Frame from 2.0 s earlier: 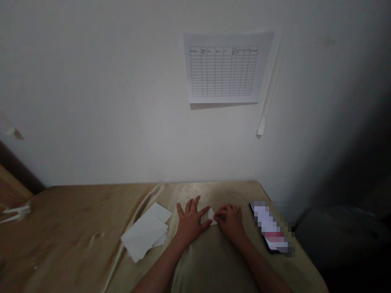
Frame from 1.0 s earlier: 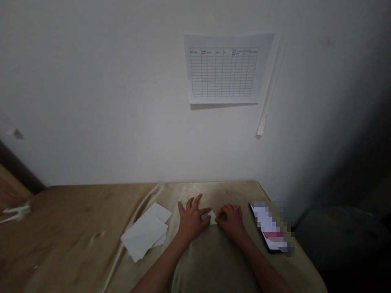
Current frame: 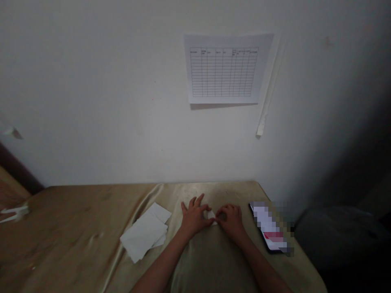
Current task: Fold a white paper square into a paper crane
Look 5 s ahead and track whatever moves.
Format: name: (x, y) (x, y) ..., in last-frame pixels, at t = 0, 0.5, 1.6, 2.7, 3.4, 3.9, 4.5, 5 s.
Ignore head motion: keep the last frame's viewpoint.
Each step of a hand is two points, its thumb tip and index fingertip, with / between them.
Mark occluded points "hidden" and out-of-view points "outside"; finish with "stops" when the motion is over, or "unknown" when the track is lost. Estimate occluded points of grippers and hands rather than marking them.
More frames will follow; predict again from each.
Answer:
folded white paper crane: (212, 216) (212, 217) (211, 214) (213, 204) stops
left hand: (213, 222)/(210, 211) (212, 224)/(211, 211) (209, 222)/(210, 205) (212, 209)/(211, 202) (210, 208)/(211, 207) (211, 213)/(212, 209) (211, 212)/(212, 212) (211, 213)/(214, 212)
right hand: (217, 218)/(217, 216) (217, 217)/(216, 214) (215, 219)/(214, 211) (218, 208)/(217, 203) (218, 207)/(215, 208) stops

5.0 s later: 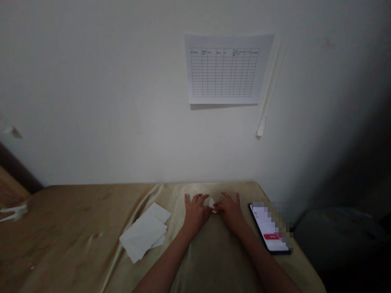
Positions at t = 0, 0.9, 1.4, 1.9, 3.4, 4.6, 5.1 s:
folded white paper crane: (212, 204) (213, 208) (213, 209) (213, 206) (211, 208) (211, 213) (211, 214)
left hand: (210, 214)/(213, 212) (210, 215)/(211, 210) (211, 213)/(212, 210) (211, 217)/(214, 211) (205, 212)/(207, 207) (207, 214)/(208, 209) (207, 214)/(208, 212)

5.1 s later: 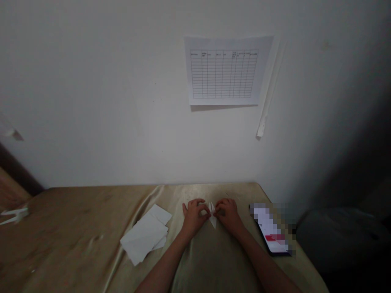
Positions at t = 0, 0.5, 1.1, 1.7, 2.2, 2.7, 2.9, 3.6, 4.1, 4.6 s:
left hand: (208, 215)/(209, 213) (208, 218)/(210, 214) (209, 219)/(210, 217) (209, 220)/(210, 217) (209, 219)/(210, 216) (209, 219)/(212, 217) (210, 218)/(211, 216) (209, 219)/(210, 216) (211, 224)/(210, 217) (209, 220)/(211, 216)
right hand: (216, 212)/(215, 213) (219, 214)/(213, 216) (217, 215)/(213, 218) (217, 216)/(211, 217) (216, 216)/(212, 217) (216, 217)/(213, 216) (215, 218)/(215, 217) (216, 217)/(215, 216) (215, 222)/(215, 216) (217, 218)/(216, 215)

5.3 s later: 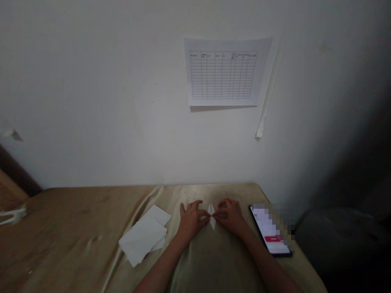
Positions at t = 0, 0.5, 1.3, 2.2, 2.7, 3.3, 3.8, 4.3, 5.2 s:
folded white paper crane: (212, 216) (212, 217) (211, 213) (212, 208) (212, 207) (213, 211) (215, 213) (214, 215) (212, 216)
left hand: (208, 220)/(210, 216) (208, 221)/(210, 217) (207, 217)/(209, 206) (211, 211)/(211, 209) (211, 212)/(211, 207) (211, 215)/(212, 209) (211, 215)/(212, 210) (211, 217)/(212, 213) (211, 214)/(210, 215)
right hand: (216, 218)/(214, 216) (216, 218)/(216, 215) (216, 215)/(215, 208) (215, 208)/(214, 205) (214, 208)/(212, 206) (213, 210)/(213, 209) (214, 210)/(213, 210) (214, 212)/(213, 209) (214, 213)/(213, 212)

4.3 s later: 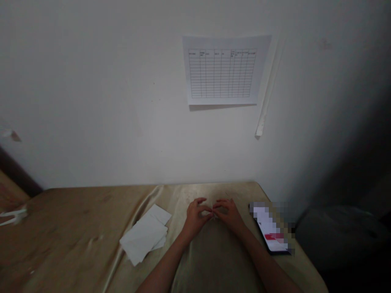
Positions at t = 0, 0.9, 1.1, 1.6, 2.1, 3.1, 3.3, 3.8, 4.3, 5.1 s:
folded white paper crane: (214, 214) (212, 215) (212, 215) (212, 217) (212, 221) (213, 222) (213, 223) (210, 225) (212, 221) (213, 220)

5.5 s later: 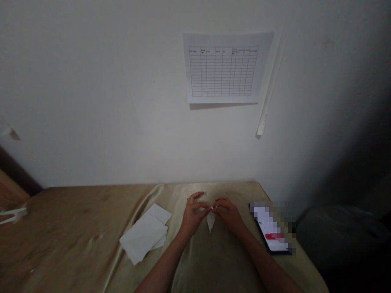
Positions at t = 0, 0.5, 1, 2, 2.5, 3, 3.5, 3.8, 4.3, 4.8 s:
folded white paper crane: (211, 220) (211, 221) (212, 222) (215, 221) (210, 210) (209, 209) (212, 205) (214, 209) (212, 211) (212, 213)
left hand: (211, 209)/(210, 208) (210, 208)/(210, 208) (210, 209)/(210, 209) (211, 209)/(210, 209) (204, 203)/(204, 204) (202, 201)/(202, 203) (201, 201)/(202, 200) (204, 207)/(207, 203) (207, 211)/(205, 211) (208, 212)/(207, 214)
right hand: (213, 209)/(212, 207) (212, 209)/(213, 210) (212, 209)/(213, 211) (212, 208)/(212, 210) (214, 208)/(215, 203) (211, 210)/(212, 212) (220, 203)/(216, 206) (220, 205)/(217, 208) (217, 208)/(217, 210) (216, 209)/(216, 212)

